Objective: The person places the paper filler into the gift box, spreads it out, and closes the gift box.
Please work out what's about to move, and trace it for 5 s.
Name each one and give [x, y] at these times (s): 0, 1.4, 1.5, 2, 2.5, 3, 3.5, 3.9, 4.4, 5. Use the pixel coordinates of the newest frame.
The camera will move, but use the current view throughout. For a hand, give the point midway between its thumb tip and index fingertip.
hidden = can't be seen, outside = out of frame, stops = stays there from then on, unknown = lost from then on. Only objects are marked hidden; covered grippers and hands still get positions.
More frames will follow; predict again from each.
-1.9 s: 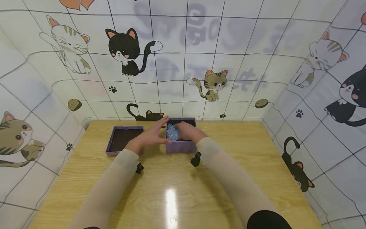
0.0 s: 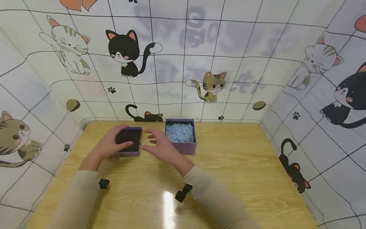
purple gift box lid with ribbon bow: [126, 141] [124, 141] [125, 141] [124, 137] [125, 131] [131, 127] [146, 126] [157, 125] [174, 127] [184, 129]
left hand: [132, 134] [115, 144] [115, 144] [115, 140] [114, 135] [121, 131] [137, 130] [149, 128] [163, 131] [171, 133]
right hand: [145, 138] [136, 143] [136, 143] [136, 140] [140, 133] [147, 128] [161, 128] [173, 128] [191, 129] [202, 132]

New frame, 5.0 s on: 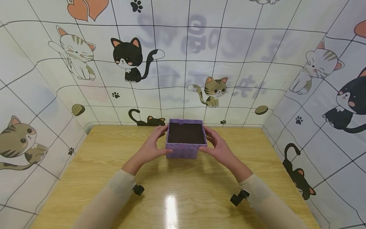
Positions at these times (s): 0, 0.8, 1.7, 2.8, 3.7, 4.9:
left hand: [173, 137] [170, 137] [169, 132] [170, 129] [171, 137] [172, 134]
right hand: [204, 137] [204, 136] [204, 133] [205, 125] [199, 135] [196, 133]

